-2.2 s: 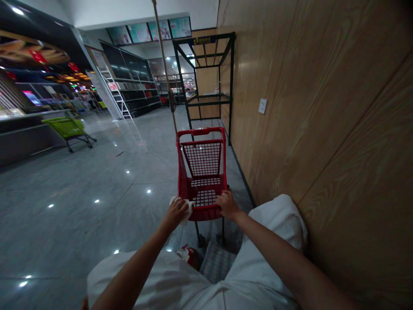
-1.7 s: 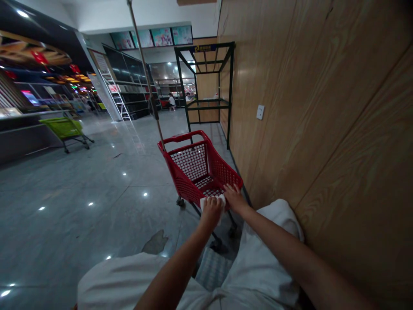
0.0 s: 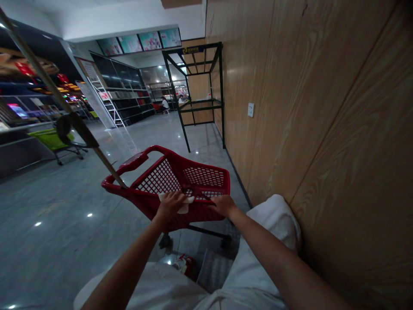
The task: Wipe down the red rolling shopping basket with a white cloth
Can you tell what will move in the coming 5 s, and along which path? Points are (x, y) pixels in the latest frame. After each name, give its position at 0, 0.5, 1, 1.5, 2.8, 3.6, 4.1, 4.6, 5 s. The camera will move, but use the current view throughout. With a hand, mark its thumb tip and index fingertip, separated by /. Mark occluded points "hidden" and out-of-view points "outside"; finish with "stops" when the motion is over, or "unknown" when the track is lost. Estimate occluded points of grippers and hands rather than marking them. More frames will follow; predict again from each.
white cloth: (183, 204) (198, 210) (200, 209) (200, 209) (196, 207) (185, 206) (203, 204) (189, 204) (188, 207)
left hand: (185, 203)/(188, 198) (204, 202)/(206, 192) (208, 205)/(204, 201) (204, 205)/(201, 201) (209, 203)/(207, 200) (190, 201)/(191, 197) (206, 200)/(204, 197) (208, 197)/(204, 198) (192, 200)/(189, 199)
right hand: (207, 207)/(213, 203) (207, 206)/(210, 203) (209, 206)/(210, 203) (207, 207)/(211, 205) (210, 204)/(210, 203) (212, 203)/(206, 197) (216, 202)/(210, 194) stops

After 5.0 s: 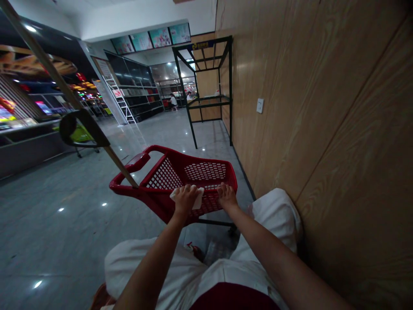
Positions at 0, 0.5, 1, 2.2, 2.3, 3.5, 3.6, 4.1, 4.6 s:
white cloth: (194, 198) (190, 197) (206, 197) (196, 196) (207, 198) (196, 196) (208, 196) (198, 195) (194, 193)
left hand: (198, 192)/(195, 190) (196, 192)/(194, 187) (210, 190)/(207, 189) (212, 190)/(209, 191) (210, 191)/(208, 192) (213, 192)/(212, 187) (210, 194)/(210, 188) (215, 191)/(213, 188) (202, 190)/(199, 189)

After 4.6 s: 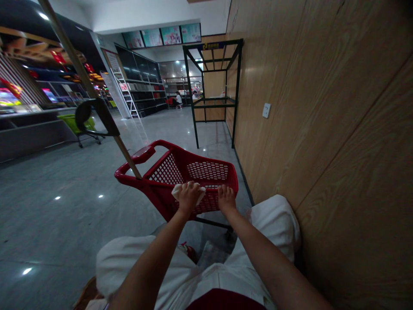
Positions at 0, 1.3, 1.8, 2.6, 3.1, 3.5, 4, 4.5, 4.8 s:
white cloth: (194, 193) (185, 194) (200, 197) (199, 197) (195, 196) (185, 195) (200, 197) (171, 192) (197, 197)
left hand: (202, 190)/(199, 188) (191, 189)/(190, 184) (202, 192)/(203, 186) (202, 193)/(204, 188) (204, 192)/(202, 187) (188, 190)/(189, 186) (205, 194)/(207, 190) (172, 186)/(177, 181) (204, 190)/(202, 186)

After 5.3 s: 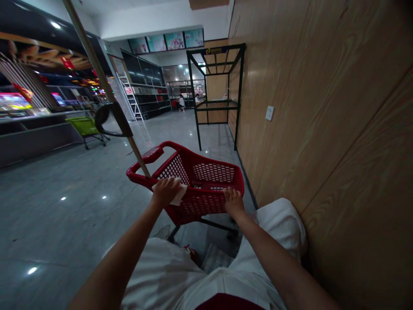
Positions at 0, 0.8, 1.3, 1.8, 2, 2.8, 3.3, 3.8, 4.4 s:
red rolling shopping basket: (192, 184) (192, 185) (190, 185) (189, 185) (190, 184) (200, 185) (202, 180) (209, 174) (218, 173)
white cloth: (177, 193) (179, 195) (214, 201) (181, 195) (209, 200) (185, 195) (164, 181) (183, 172) (200, 166)
left hand: (181, 188)/(182, 183) (180, 190)/(183, 184) (220, 195)/(220, 192) (183, 186)/(182, 189) (211, 192)/(210, 193) (181, 193)/(189, 186) (160, 170)/(160, 173) (184, 162)/(181, 166) (194, 159)/(198, 154)
right hand: (228, 198)/(223, 190) (229, 200)/(225, 191) (224, 202)/(221, 192) (226, 201)/(222, 192) (225, 201)/(222, 192) (246, 187)/(245, 178) (191, 198)/(192, 177) (211, 183)/(208, 166) (209, 168)/(208, 165)

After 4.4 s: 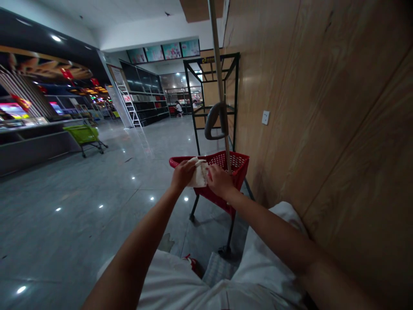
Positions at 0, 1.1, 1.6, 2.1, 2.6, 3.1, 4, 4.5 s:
white cloth: (199, 173) (198, 169) (202, 170) (206, 171) (214, 176) (204, 178) (215, 177) (215, 178)
right hand: (208, 174)/(207, 172) (210, 181)/(212, 179) (222, 181)/(221, 179) (226, 177)/(227, 180) (227, 177)/(228, 181) (230, 178)/(231, 182) (243, 174)/(235, 171) (223, 168)/(225, 173)

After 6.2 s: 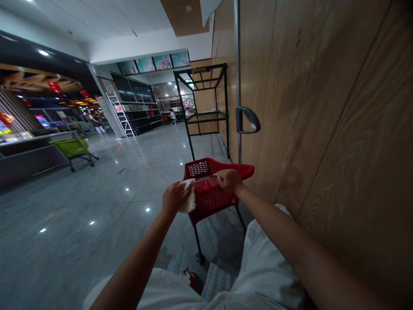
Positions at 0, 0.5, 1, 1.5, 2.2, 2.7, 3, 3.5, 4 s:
red rolling shopping basket: (211, 188) (211, 188) (205, 189) (198, 196) stops
white cloth: (187, 196) (205, 199) (215, 194) (203, 198) (194, 204) (198, 206) (217, 199) (210, 202) (197, 206)
left hand: (192, 184)/(190, 183) (206, 190)/(207, 187) (215, 186)/(215, 184) (203, 190)/(202, 189) (196, 194)/(195, 195) (198, 194)/(197, 196) (218, 188)/(216, 187) (210, 191)/(207, 192) (199, 197)/(196, 196)
right hand: (218, 177)/(213, 176) (229, 171)/(223, 173) (224, 169)/(218, 170) (212, 192)/(219, 188) (218, 189)/(222, 190) (221, 187)/(224, 189) (221, 186)/(224, 188) (222, 185)/(225, 188) (225, 184)/(228, 187)

